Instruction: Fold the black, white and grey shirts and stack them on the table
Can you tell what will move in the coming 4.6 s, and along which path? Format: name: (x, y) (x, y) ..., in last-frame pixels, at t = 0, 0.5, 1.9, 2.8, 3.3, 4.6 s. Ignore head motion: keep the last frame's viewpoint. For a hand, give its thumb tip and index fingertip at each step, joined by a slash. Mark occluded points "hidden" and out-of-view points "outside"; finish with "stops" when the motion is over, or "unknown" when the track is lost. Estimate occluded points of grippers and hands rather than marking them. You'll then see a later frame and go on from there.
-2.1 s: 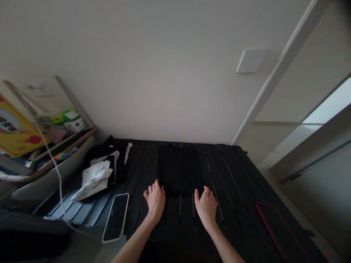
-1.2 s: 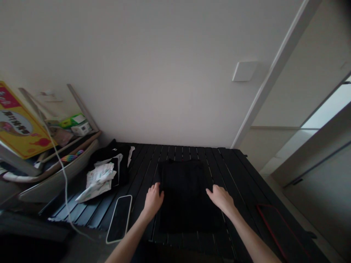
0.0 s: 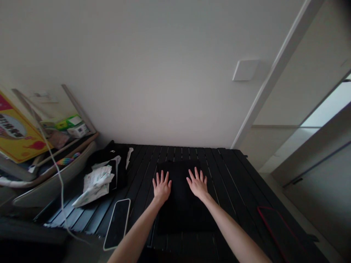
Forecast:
plain black shirt: (182, 194) (183, 194) (237, 167) (237, 175) stops
white patterned baby shirt: (97, 185) (97, 185) (97, 185) (95, 186) (98, 182) (171, 188)
left hand: (170, 182)/(167, 173) (162, 193)/(163, 180) (227, 179)/(226, 163) (118, 184)/(115, 181) (127, 174)/(125, 174) (157, 170)/(147, 156)
right hand: (189, 179)/(191, 171) (203, 185)/(204, 180) (233, 172)/(233, 164) unknown

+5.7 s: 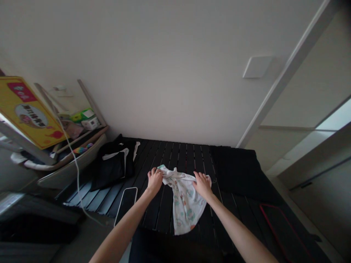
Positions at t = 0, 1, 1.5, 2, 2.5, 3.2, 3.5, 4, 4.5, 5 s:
white patterned baby shirt: (186, 197) (185, 195) (179, 185) (185, 184) (185, 187) (181, 187) (182, 194) (181, 195) (180, 194) (187, 193)
left hand: (162, 177)/(165, 175) (168, 180)/(173, 173) (158, 174)/(161, 166) (175, 199)/(173, 184) (173, 210)/(175, 192) (170, 210)/(164, 187) (168, 216)/(162, 189) (159, 174)/(158, 169) (155, 175)/(154, 169) (182, 184)/(184, 175)
right hand: (195, 182)/(194, 175) (200, 181)/(198, 173) (199, 176)/(196, 168) (203, 192)/(199, 179) (194, 205)/(193, 191) (208, 199)/(202, 199) (214, 218)/(207, 213) (192, 198)/(191, 188) (202, 197)/(205, 185) (202, 198)/(205, 185)

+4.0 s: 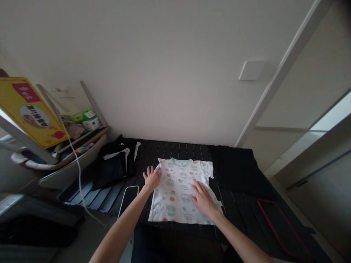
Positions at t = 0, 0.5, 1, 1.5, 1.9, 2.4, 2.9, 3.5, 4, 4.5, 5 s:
white patterned baby shirt: (183, 190) (181, 190) (187, 189) (189, 189) (190, 189) (190, 190) (184, 191) (183, 192) (181, 189) (180, 195) (184, 199)
left hand: (161, 172)/(159, 168) (156, 173)/(156, 168) (182, 182)/(185, 173) (163, 192)/(164, 190) (179, 211)/(179, 209) (180, 194)/(178, 181) (176, 192)/(172, 179) (176, 193)/(173, 181) (172, 204)/(175, 194) (165, 228)/(176, 216) (170, 202)/(176, 201)
right hand: (192, 195)/(191, 186) (202, 194)/(205, 182) (203, 194)/(205, 182) (203, 195)/(205, 182) (203, 195)/(205, 183) (200, 179)/(203, 172) (180, 175)/(179, 167) (198, 190)/(196, 187) (187, 218)/(185, 215) (199, 236)/(186, 214) (202, 205)/(197, 207)

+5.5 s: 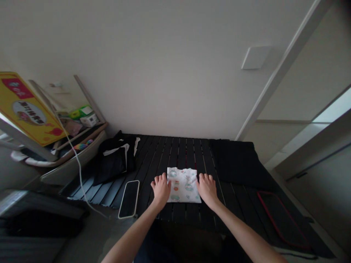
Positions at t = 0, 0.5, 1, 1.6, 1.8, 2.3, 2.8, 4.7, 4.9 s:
white patterned baby shirt: (183, 185) (184, 183) (220, 161) (240, 162) stops
black "Sunday Funday" shirt: (112, 165) (112, 165) (112, 165) (112, 165) (112, 165) (112, 166) (133, 157) (181, 181) (182, 186)
left hand: (169, 181)/(166, 174) (174, 185)/(175, 175) (214, 165)/(215, 162) (204, 172)/(201, 160) (175, 168)/(173, 161) (126, 168)/(125, 168) (143, 153)/(142, 145) (170, 200)/(168, 202) (183, 200)/(175, 200)
right hand: (198, 181)/(198, 178) (194, 182)/(191, 180) (233, 161)/(229, 160) (226, 171)/(228, 164) (224, 171)/(228, 164) (205, 176)/(208, 166) (197, 178)/(200, 165) (214, 175)/(209, 172) (196, 181)/(191, 172)

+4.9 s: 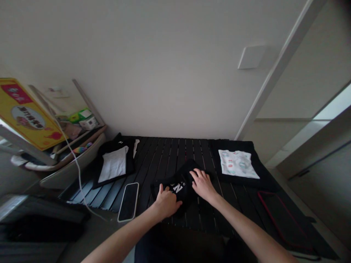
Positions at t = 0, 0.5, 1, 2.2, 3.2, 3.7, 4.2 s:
black "Sunday Funday" shirt: (181, 187) (181, 185) (175, 182) (180, 184) (177, 184) (178, 184) (188, 185)
left hand: (182, 202)/(174, 202) (174, 184)/(177, 180) (152, 182)/(151, 178) (168, 177)/(169, 167) (155, 165)/(150, 162) (157, 165)/(158, 159) (181, 175)/(180, 163)
right hand: (195, 182)/(190, 173) (187, 192)/(187, 180) (203, 184)/(207, 175) (196, 209)/(198, 206) (188, 183)/(189, 172) stops

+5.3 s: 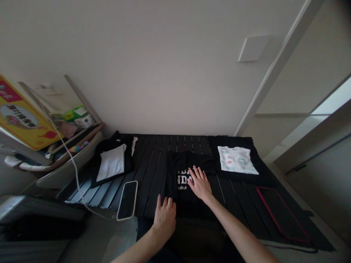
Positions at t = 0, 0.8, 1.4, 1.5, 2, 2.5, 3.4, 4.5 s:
black "Sunday Funday" shirt: (190, 186) (190, 185) (180, 185) (180, 185) (179, 184) (178, 184) (179, 201) (179, 185)
left hand: (174, 217)/(176, 209) (180, 189)/(175, 175) (172, 186)/(166, 172) (171, 186)/(166, 173) (171, 186)/(167, 173) (174, 205)/(176, 189) (165, 239)/(170, 234) (169, 187)/(169, 176)
right hand: (189, 180)/(189, 169) (212, 168)/(213, 167) (178, 158)/(179, 156) (173, 163)/(176, 158) (190, 192)/(189, 183) (185, 227)/(180, 213) (204, 233)/(192, 235) (187, 183)/(191, 173)

